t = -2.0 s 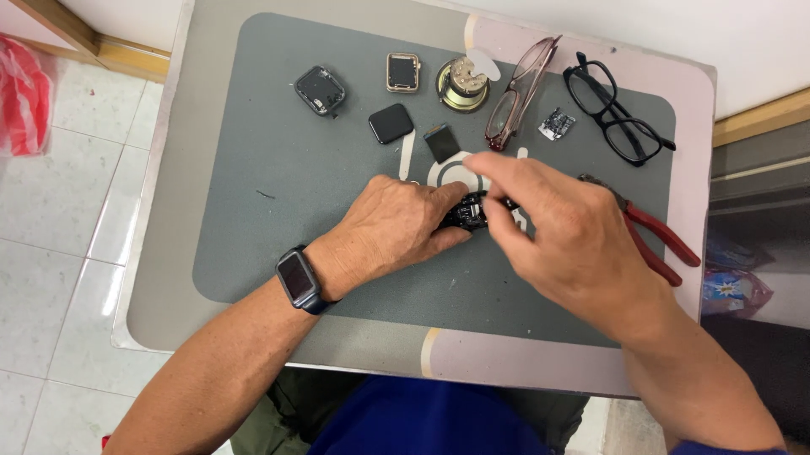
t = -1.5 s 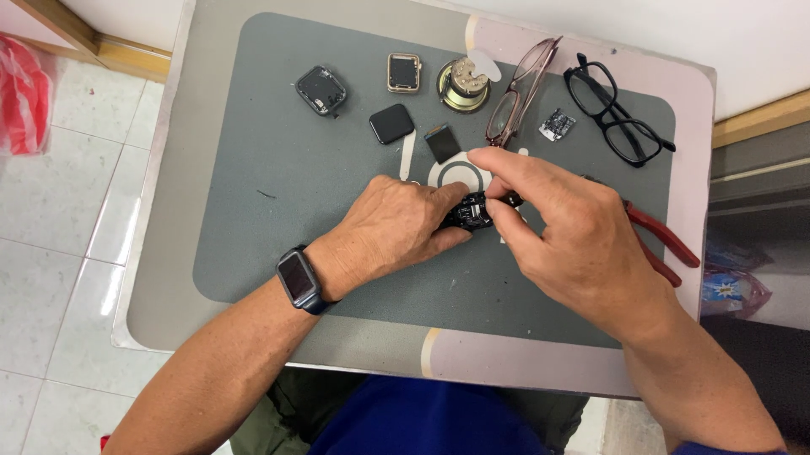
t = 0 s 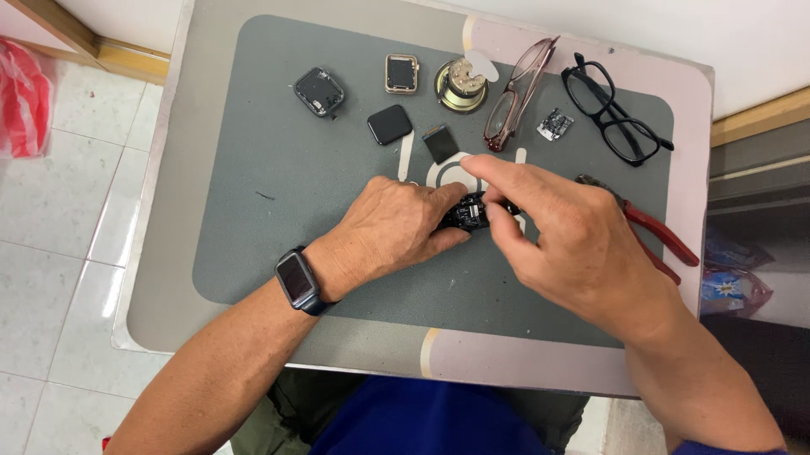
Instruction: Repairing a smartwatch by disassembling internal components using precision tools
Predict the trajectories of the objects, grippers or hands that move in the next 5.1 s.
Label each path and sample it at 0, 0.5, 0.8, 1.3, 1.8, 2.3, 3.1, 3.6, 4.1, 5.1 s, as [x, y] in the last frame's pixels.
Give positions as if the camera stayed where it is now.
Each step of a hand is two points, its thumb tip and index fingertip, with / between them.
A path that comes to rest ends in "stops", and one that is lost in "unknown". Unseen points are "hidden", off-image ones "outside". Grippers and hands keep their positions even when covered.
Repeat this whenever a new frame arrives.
black precision screwdriver: [509, 206] [510, 204] [501, 211] [515, 202] [511, 204] [519, 199] [522, 195] [526, 191] [514, 185] [544, 221]
right hand: [500, 199]/[473, 163] [483, 205]/[477, 154] [483, 213]/[469, 167] [502, 203]/[472, 160] [501, 205]/[473, 155] [491, 187]/[485, 163] [494, 184]/[487, 161] [484, 183]/[482, 153] [495, 192]/[490, 123] [529, 212]/[538, 192]

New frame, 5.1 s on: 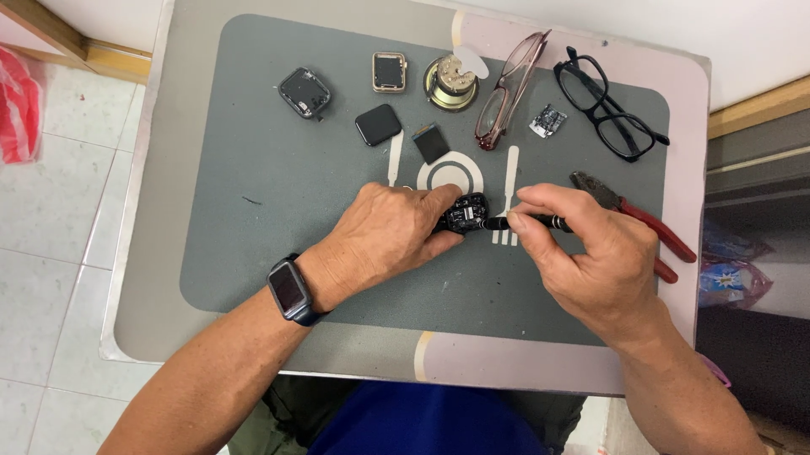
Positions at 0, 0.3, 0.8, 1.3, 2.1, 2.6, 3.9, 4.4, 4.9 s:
black precision screwdriver: [534, 222] [534, 222] [536, 223] [535, 223] [534, 226] [504, 236] [518, 232] stops
right hand: [519, 213]/[527, 194] [516, 212]/[525, 195] [517, 212]/[524, 196] [518, 213]/[526, 198] [515, 214]/[523, 203] [510, 235]/[495, 212] [487, 230]/[510, 196] [513, 236]/[494, 201] [517, 231]/[499, 204]

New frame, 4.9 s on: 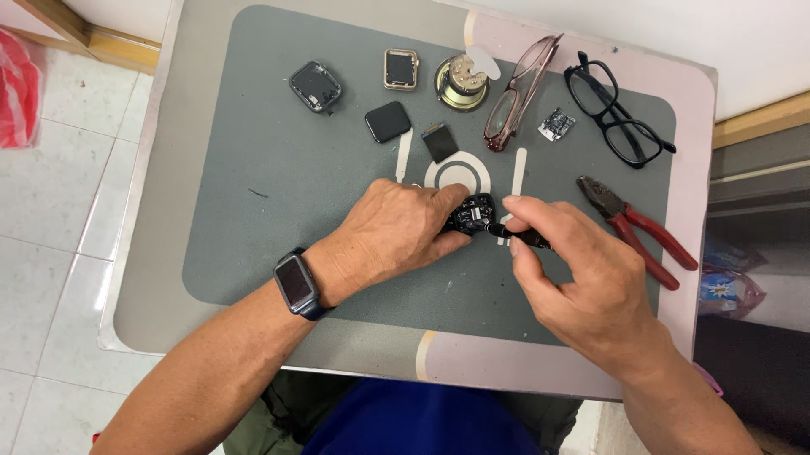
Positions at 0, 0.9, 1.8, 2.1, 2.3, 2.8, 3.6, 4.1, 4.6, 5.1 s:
black precision screwdriver: [526, 236] [556, 236] [541, 238] [539, 239] [536, 237] [521, 219] [523, 208] [533, 223] [522, 217] [508, 216]
left hand: [462, 237]/[446, 206] [462, 239]/[452, 198] [460, 239]/[460, 192] [459, 239]/[459, 192] [459, 239]/[461, 192] [459, 234]/[450, 201] [460, 235]/[456, 195] [460, 234]/[450, 200] stops
right hand: [526, 234]/[510, 205] [550, 226]/[553, 197] [532, 233]/[526, 210] [532, 234]/[523, 209] [526, 235]/[518, 205] [521, 211]/[492, 172] [533, 195]/[492, 168] [510, 186]/[497, 192] [500, 193]/[491, 186] [529, 189]/[488, 181]

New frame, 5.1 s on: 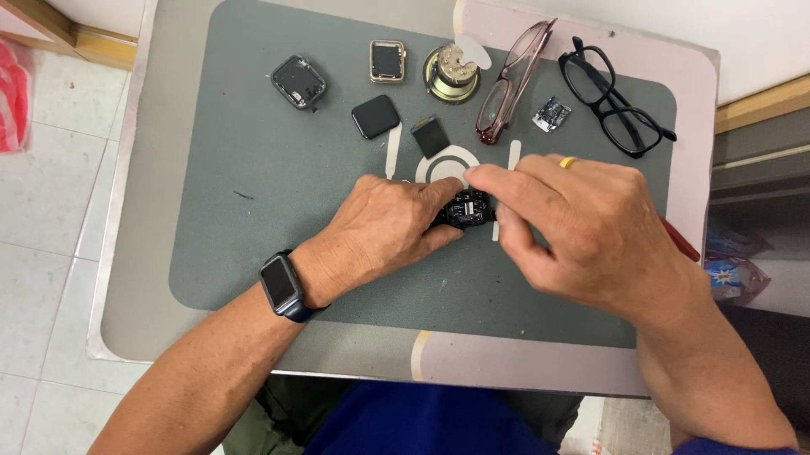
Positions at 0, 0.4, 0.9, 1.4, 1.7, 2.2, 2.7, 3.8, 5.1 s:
black precision screwdriver: [501, 214] [528, 228] [525, 230] [512, 213] [526, 228] [518, 224] [520, 219] [509, 214] [524, 220]
right hand: [523, 185]/[480, 178] [514, 186]/[476, 178] [495, 181]/[481, 194] [484, 196]/[479, 184] [506, 180]/[478, 187] [486, 190]/[479, 185] [485, 192]/[485, 191] [515, 206]/[476, 179] [499, 194]/[483, 180]

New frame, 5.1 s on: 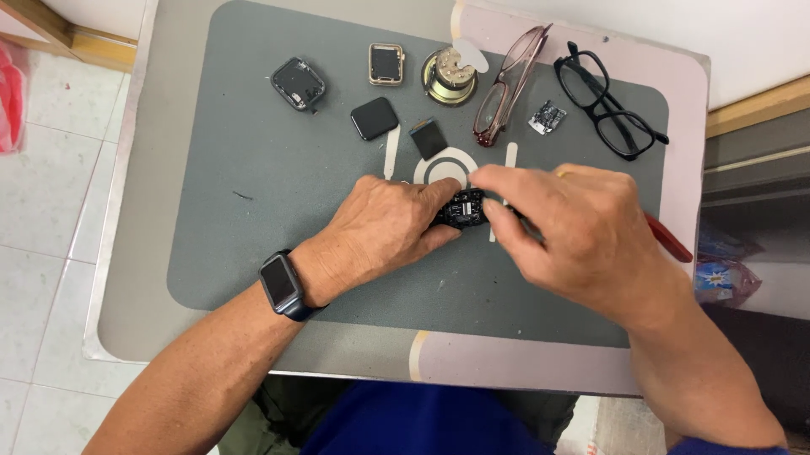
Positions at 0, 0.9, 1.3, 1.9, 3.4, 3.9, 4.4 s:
right hand: [497, 194]/[482, 180] [482, 197]/[476, 172] [508, 191]/[471, 183] [494, 193]/[485, 173] [497, 193]/[487, 182] [504, 189]/[484, 172] [521, 202]/[482, 170]

